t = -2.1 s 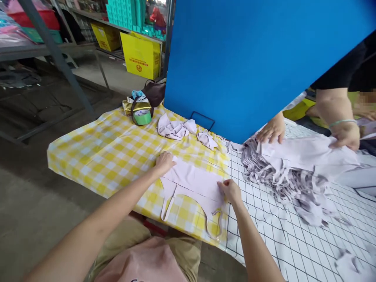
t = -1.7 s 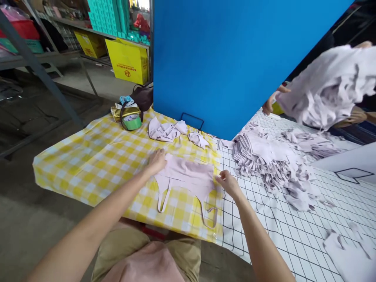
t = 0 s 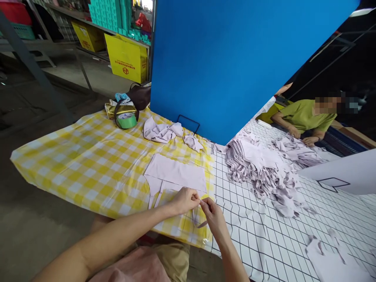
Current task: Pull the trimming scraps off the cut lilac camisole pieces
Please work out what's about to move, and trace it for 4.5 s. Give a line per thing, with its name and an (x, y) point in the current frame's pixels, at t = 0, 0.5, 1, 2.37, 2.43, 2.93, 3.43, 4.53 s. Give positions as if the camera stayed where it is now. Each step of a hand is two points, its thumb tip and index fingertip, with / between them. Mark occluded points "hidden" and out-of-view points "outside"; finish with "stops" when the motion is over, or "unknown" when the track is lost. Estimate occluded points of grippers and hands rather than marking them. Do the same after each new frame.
lilac camisole: (176, 176) (176, 175) (176, 173) (176, 174) (176, 174) (177, 176) (176, 178) (198, 134)
left hand: (197, 201)/(198, 204) (190, 189)/(191, 186) (185, 182)/(185, 188) (188, 182)/(189, 183) (188, 182)/(189, 183) (172, 181)/(177, 177) (161, 161)/(160, 158) (169, 106)/(167, 113)
right hand: (200, 200)/(200, 207) (200, 189)/(201, 195) (195, 184)/(195, 189) (195, 183)/(192, 188) (196, 185)/(193, 189) (191, 222)/(190, 217) (200, 172)/(206, 176) (238, 133)/(240, 137)

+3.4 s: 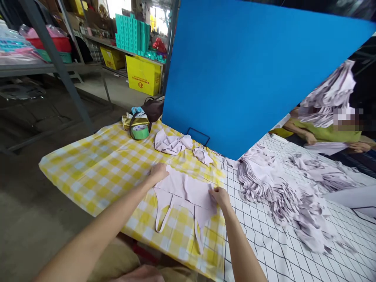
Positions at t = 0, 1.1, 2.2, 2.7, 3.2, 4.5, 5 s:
lilac camisole: (184, 192) (211, 154) (177, 223) (148, 231) (179, 230) (171, 186) (118, 174)
left hand: (170, 173)/(170, 170) (183, 123)/(180, 129) (130, 226)/(144, 228) (97, 186)/(102, 187) (143, 193)/(139, 195) (119, 146)/(117, 152) unknown
right hand: (210, 188)/(216, 193) (252, 152)/(255, 156) (215, 260)/(206, 254) (207, 244)/(200, 247) (248, 241)/(241, 241) unknown

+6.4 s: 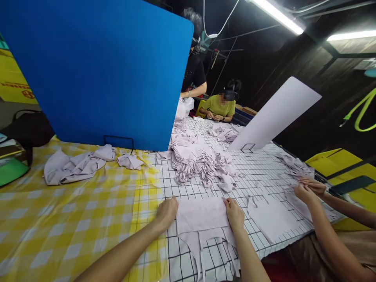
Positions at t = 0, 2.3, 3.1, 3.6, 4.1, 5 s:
lilac camisole: (202, 219) outside stops
lilac camisole: hidden (128, 172) (56, 201) (83, 223) (103, 228) (60, 246)
left hand: (176, 203)/(175, 203) (120, 246)/(129, 206) outside outside outside/(0, 242) outside/(10, 242)
right hand: (226, 200)/(225, 201) (119, 147)/(131, 140) (86, 161)/(84, 172) (76, 178)/(96, 182) (132, 212)/(132, 204) (130, 211)/(134, 216)

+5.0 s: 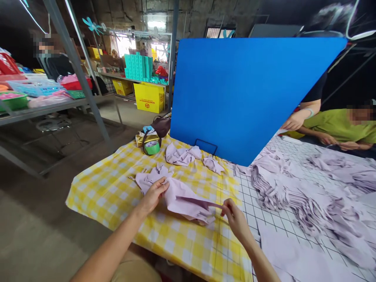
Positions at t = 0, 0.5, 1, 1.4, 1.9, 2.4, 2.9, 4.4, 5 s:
lilac camisole: (185, 201) (185, 219) (198, 214) (188, 240) (177, 217) (204, 243) (204, 248) (252, 246) (256, 235)
left hand: (170, 184)/(169, 184) (185, 199)/(190, 195) (185, 217)/(190, 205) (177, 235)/(171, 237) (159, 199)/(151, 205) (157, 197)/(151, 196) (160, 222)/(151, 222) (256, 201)/(255, 185) (190, 206)/(184, 206)
right hand: (223, 205)/(224, 211) (205, 217)/(202, 198) (222, 202)/(213, 195) (211, 231)/(199, 222) (215, 208)/(214, 215) outside (271, 281)/outside (242, 188)/(244, 201) (352, 234)/(349, 247)

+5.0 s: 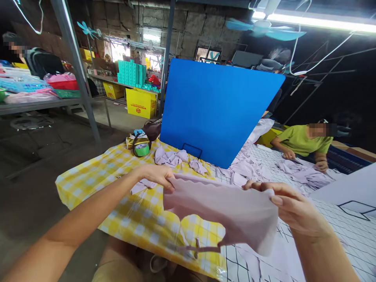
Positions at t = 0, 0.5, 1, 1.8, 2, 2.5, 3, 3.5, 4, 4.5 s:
lilac camisole: (220, 208) (222, 208) (193, 243) (187, 210) (186, 209) (189, 210) (186, 209) stops
left hand: (174, 193)/(169, 195) (155, 186)/(149, 191) (161, 200)/(155, 202) (169, 187)/(170, 181) (173, 201)/(178, 189) (185, 219)/(190, 206) (208, 245)/(212, 228) (210, 253)/(212, 228) stops

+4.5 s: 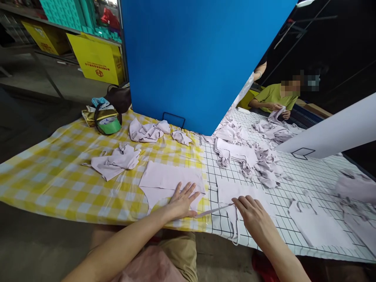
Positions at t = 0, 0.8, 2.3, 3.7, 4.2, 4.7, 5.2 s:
left hand: (198, 215)/(200, 193) (195, 191)/(199, 188) (186, 188)/(186, 188) (184, 187)/(185, 190) (184, 195)/(187, 189) (152, 191)/(158, 181) (153, 192)/(160, 180)
right hand: (248, 209)/(230, 202) (208, 191)/(207, 190) (194, 193)/(189, 191) (199, 198)/(193, 194) (187, 199)/(186, 196) (138, 234)/(138, 228) (153, 269)/(155, 280)

